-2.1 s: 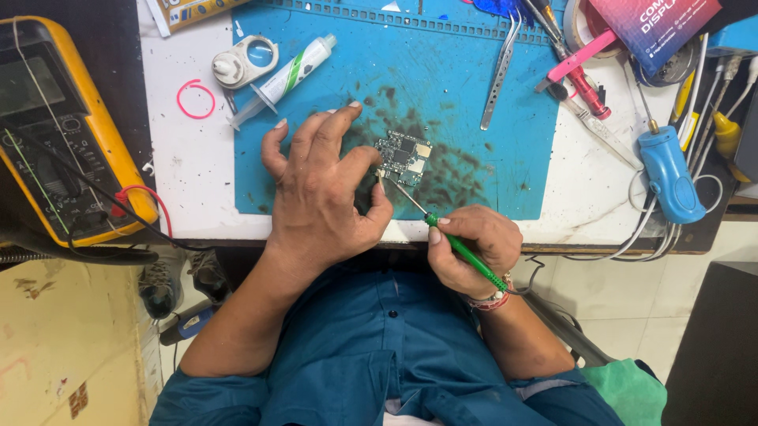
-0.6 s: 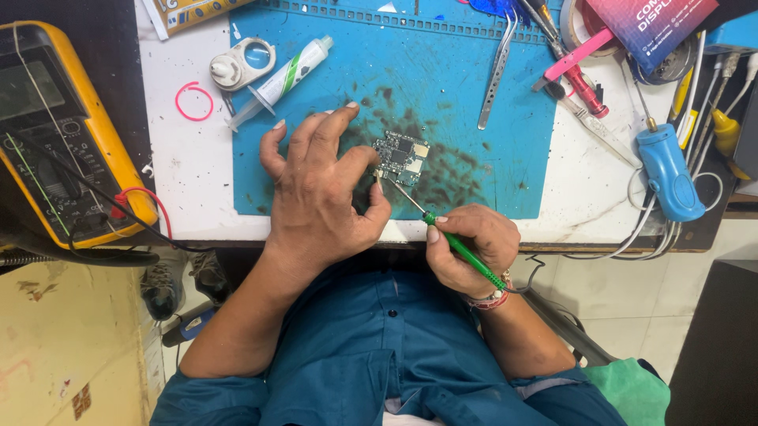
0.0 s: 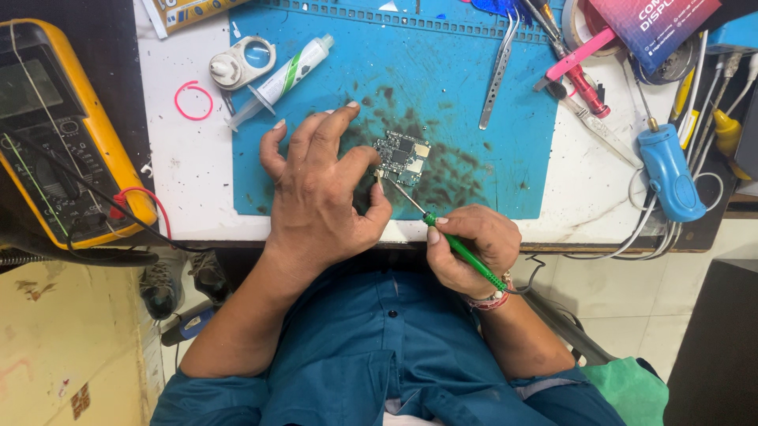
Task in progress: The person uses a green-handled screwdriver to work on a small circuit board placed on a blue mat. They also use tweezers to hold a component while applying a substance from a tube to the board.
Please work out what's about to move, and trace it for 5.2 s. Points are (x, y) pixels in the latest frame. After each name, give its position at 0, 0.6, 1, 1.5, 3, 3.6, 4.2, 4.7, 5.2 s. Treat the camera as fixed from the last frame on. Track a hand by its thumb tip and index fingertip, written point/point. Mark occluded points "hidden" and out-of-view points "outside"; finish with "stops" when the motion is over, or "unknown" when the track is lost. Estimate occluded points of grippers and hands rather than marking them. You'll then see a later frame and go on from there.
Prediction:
green-handled screwdriver-like soldering tool: (448, 235) (448, 235) (448, 235) (447, 235) (548, 231) (453, 230) stops
right hand: (436, 226)/(444, 223) (436, 225)/(444, 222) (436, 224)/(445, 221) (435, 224)/(443, 221) (540, 219)/(550, 219) (442, 223)/(451, 217) (439, 223)/(448, 220) stops

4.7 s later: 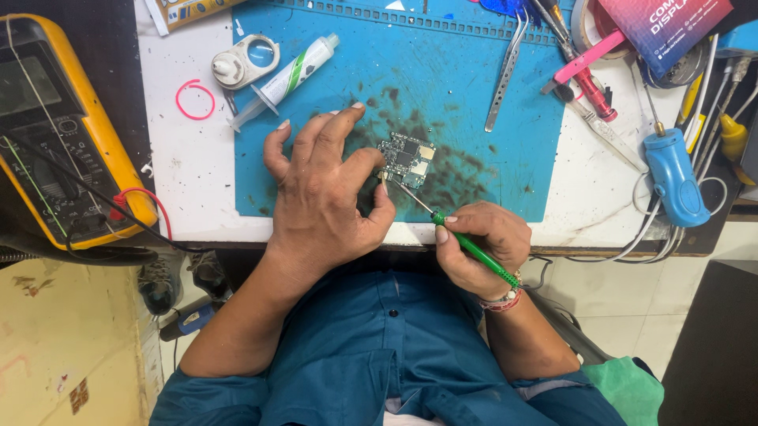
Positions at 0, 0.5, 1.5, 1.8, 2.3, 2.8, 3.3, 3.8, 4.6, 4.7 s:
green-handled screwdriver-like soldering tool: (455, 232) (454, 233) (453, 231) (453, 233) (454, 232) (453, 231) (452, 230) (453, 231) (492, 198) (477, 213)
right hand: (444, 223)/(453, 221) (443, 225)/(452, 223) (442, 224)/(452, 222) (442, 225)/(452, 223) (442, 225)/(451, 223) (441, 225)/(450, 221) (441, 223)/(450, 219) (440, 224)/(450, 220) (478, 193)/(486, 183) (470, 214)/(472, 202)

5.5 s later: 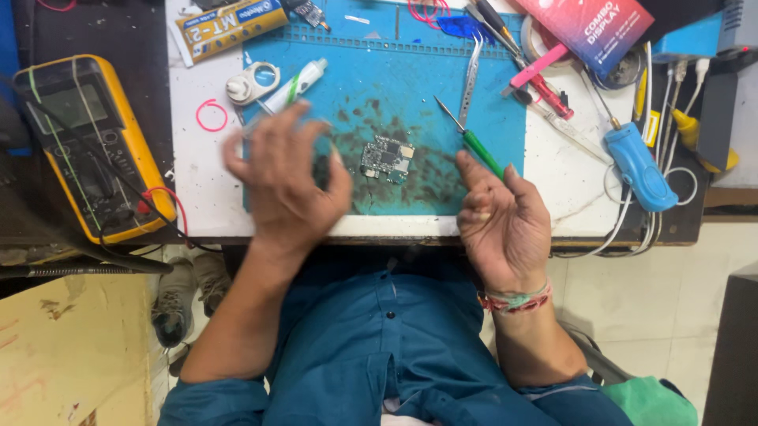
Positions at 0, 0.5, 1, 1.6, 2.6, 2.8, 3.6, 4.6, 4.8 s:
green-handled screwdriver-like soldering tool: (473, 142) (477, 163) stops
white syringe tube with green label: (291, 91) (300, 93) (330, 146) (321, 146) (328, 152) (330, 152) (279, 96) stops
curved metal tweezers: (470, 83) (470, 83) (448, 117) (418, 165) (445, 187) (441, 188) (451, 185) (347, 180) (328, 166)
left hand: (334, 154)/(321, 123) (298, 112)/(286, 91) (330, 156)/(318, 130) (333, 151)/(316, 131) (325, 157)/(318, 141) (323, 157)/(317, 140) (332, 149)/(310, 123) (365, 165)/(359, 157) (355, 163)/(342, 154)
right hand: (514, 171)/(468, 155) (523, 180)/(523, 169) (465, 13)/(474, 13) (413, 178)/(431, 162) (426, 189)/(431, 170) (422, 188)/(427, 170) (435, 181)/(441, 170) (474, 232)/(456, 210) (514, 205)/(462, 209)

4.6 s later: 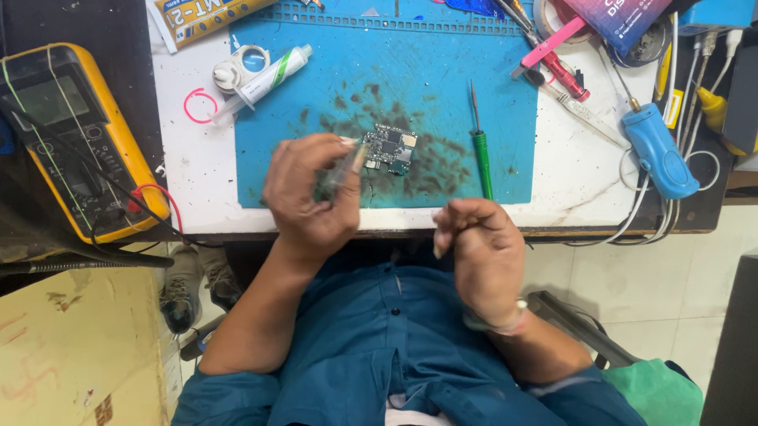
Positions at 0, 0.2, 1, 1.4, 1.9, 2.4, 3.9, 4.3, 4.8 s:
green-handled screwdriver-like soldering tool: (481, 149) (481, 149) (481, 149) (479, 172) (441, 207) (420, 213) (426, 206) (420, 206) (418, 205)
curved metal tweezers: (339, 173) (318, 157) (330, 166) (335, 164) (337, 149) (344, 151) (334, 142) (339, 140) (341, 142)
left hand: (356, 156)/(347, 149) (344, 155)/(330, 146) (351, 164)/(335, 154) (358, 164)/(344, 155) (358, 163)/(348, 158) (359, 162)/(344, 167) (352, 156)/(344, 148) stops
right hand: (472, 226)/(454, 202) (518, 193)/(461, 200) (510, 195)/(463, 184) (529, 204)/(500, 177) (455, 215)/(464, 201) (418, 217)/(430, 215) (425, 213)/(434, 205) (421, 213)/(430, 210) (419, 215)/(428, 209)

